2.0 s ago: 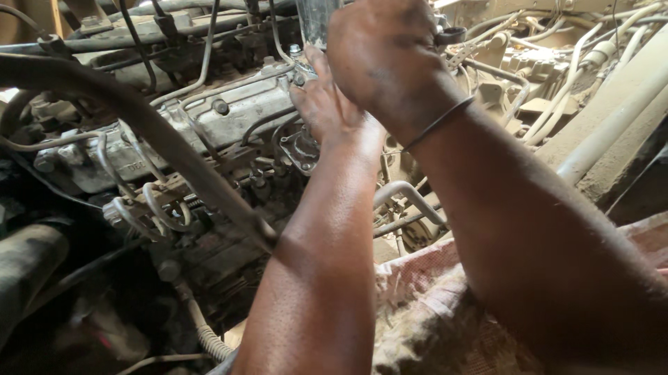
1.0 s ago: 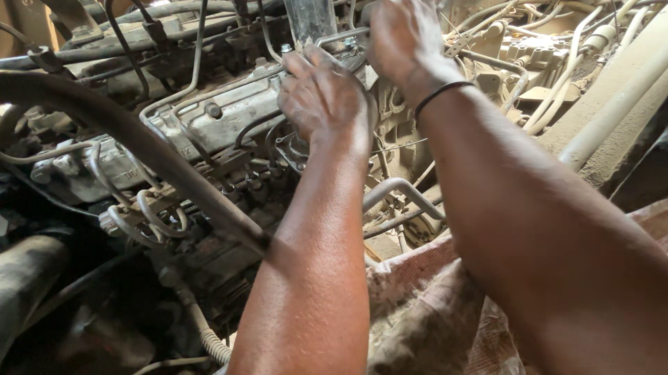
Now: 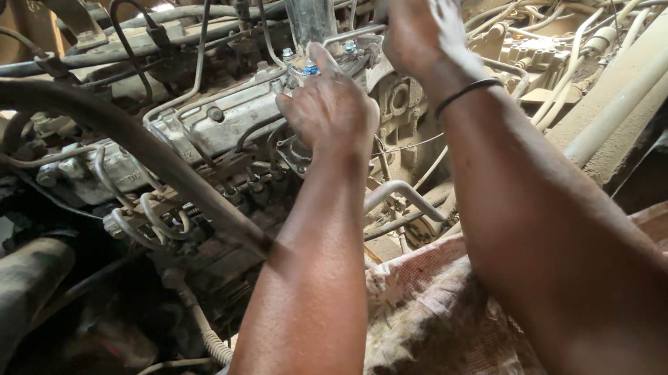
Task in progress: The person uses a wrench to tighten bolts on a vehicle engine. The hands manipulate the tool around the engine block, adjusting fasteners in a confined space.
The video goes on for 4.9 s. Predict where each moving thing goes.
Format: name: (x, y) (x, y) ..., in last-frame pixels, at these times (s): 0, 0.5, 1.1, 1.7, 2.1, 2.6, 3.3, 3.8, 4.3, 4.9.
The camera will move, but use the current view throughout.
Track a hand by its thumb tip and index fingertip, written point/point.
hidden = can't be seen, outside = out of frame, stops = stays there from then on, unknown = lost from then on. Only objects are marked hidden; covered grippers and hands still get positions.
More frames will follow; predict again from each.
steel offset ring wrench: (390, 26) (376, 27) (388, 37) (390, 33) (385, 31) (394, 39) (389, 37) (377, 33) (381, 32) (385, 37)
left hand: (341, 101)/(305, 43) (348, 88)/(305, 54) (355, 99)/(305, 51) (354, 84)/(301, 26) (340, 86)/(306, 51) (351, 93)/(302, 53) (347, 89)/(299, 42) (340, 85)/(306, 54) (353, 101)/(304, 52) (351, 105)/(301, 50)
right hand: (394, 31)/(384, 20) (385, 24)/(384, 23) (401, 51)/(404, 38) (395, 49)/(399, 39) (397, 36)/(393, 36) (391, 56)/(384, 47) (395, 59)/(392, 53) (385, 41)/(366, 33) (382, 46)/(377, 35) (389, 51)/(390, 47)

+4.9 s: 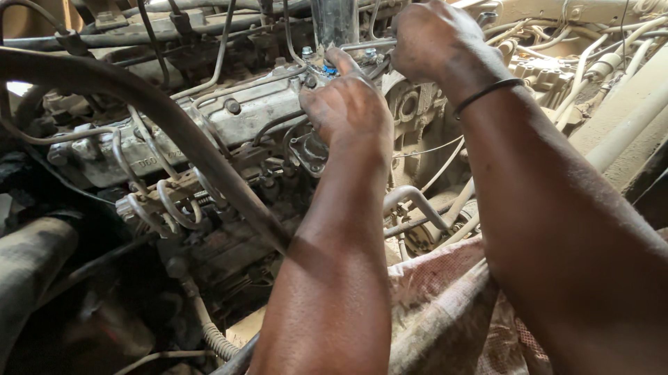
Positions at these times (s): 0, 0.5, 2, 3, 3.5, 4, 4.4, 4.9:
steel offset ring wrench: (407, 40) (416, 41) (433, 15) (401, 29) (452, 18) (406, 20) (453, 25) (446, 24)
left hand: (368, 104)/(324, 45) (368, 104)/(327, 44) (388, 109)/(361, 88) (390, 51)/(369, 40) (361, 64)/(366, 44) (371, 45)/(363, 46) (364, 61)/(371, 34) (364, 61)/(368, 54)
right hand: (410, 53)/(410, 50) (410, 58)/(414, 47) (448, 5)/(433, 11) (386, 3)/(394, 21) outside/(435, 9) (389, 0)/(392, 24) (442, 2)/(424, 14) (425, 9)/(421, 30)

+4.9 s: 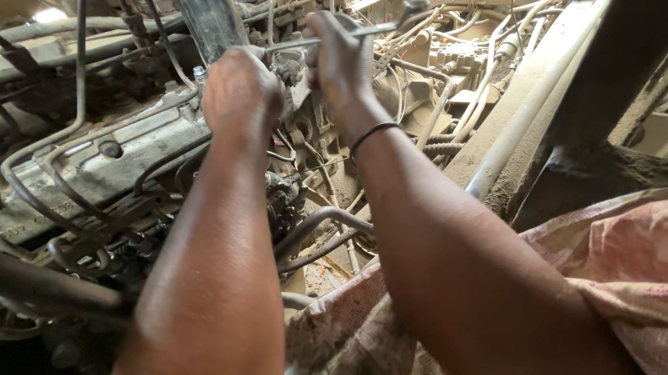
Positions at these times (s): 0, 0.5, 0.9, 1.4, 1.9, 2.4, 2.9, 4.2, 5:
steel offset ring wrench: (336, 36) (330, 49) (354, 42) (323, 66) (318, 69) (324, 64) (342, 34) (332, 49) (318, 38)
left hand: (259, 84)/(265, 75) (263, 68)/(267, 67) (259, 73)/(262, 63) (290, 80)/(267, 78) (281, 81)/(270, 93) (317, 120)/(293, 110) (354, 146)/(325, 97) (357, 164)/(314, 111) (342, 178)/(305, 124)
right hand: (311, 24)/(312, 45) (279, 34)/(285, 42) outside (272, 20)/(297, 9) (265, 37)/(281, 30) (267, 50)/(273, 53) (296, 40)/(291, 39) (265, 51)/(269, 45) (319, 51)/(280, 36)

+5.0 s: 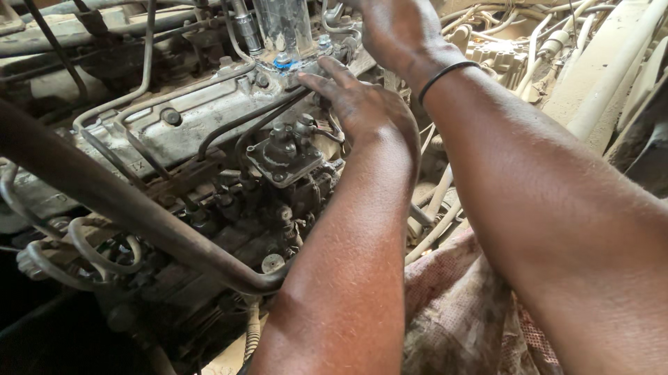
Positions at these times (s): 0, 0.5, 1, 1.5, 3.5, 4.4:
steel offset ring wrench: (381, 8) (373, 11) (397, 11) (375, 5) (374, 9) (382, 9)
left hand: (404, 157)/(365, 97) (402, 142)/(369, 87) (402, 132)/(367, 87) (399, 146)/(366, 91) (399, 146)/(368, 91) (389, 122)/(366, 87)
right hand: (380, 22)/(339, 5) (345, 28)/(324, 12) (361, 26)/(329, 6) (337, 23)/(328, 14) (379, 28)/(345, 7) (372, 18)/(347, 6)

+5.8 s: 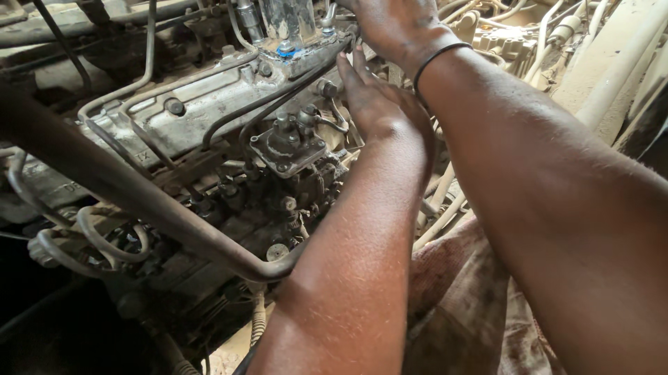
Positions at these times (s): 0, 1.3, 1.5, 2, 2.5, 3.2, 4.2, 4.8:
steel offset ring wrench: hidden (400, 5) outside (390, 0) outside outside (404, 15) outside
left hand: (423, 135)/(391, 85) (415, 106)/(405, 82) (412, 111)/(400, 96) (423, 116)/(411, 79) (423, 121)/(413, 78) (405, 125)/(372, 61) (372, 90)/(349, 46) (381, 96)/(352, 55)

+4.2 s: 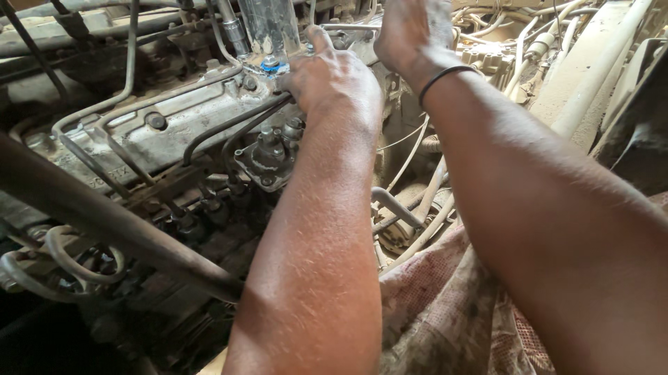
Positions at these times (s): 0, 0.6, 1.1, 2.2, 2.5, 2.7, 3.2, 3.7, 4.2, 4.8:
steel offset ring wrench: (384, 27) (369, 6) outside (378, 24) (357, 36) (368, 25) (403, 12) (394, 25) (311, 58) (375, 15)
left hand: (353, 101)/(330, 58) (361, 107)/(332, 67) (363, 97)/(325, 76) (350, 102)/(325, 69) (359, 111)/(334, 62) (372, 106)/(336, 64) (356, 107)/(325, 75) (333, 79)/(315, 69) (308, 24)/(287, 34) (312, 12)/(292, 20)
right hand: (394, 30)/(403, 23) outside outside (340, 23)/(336, 33) (337, 30)/(330, 45) (347, 15)/(336, 38) outside/(397, 1) (397, 12)/(393, 9) (308, 98)/(290, 28) (402, 9)/(389, 16)

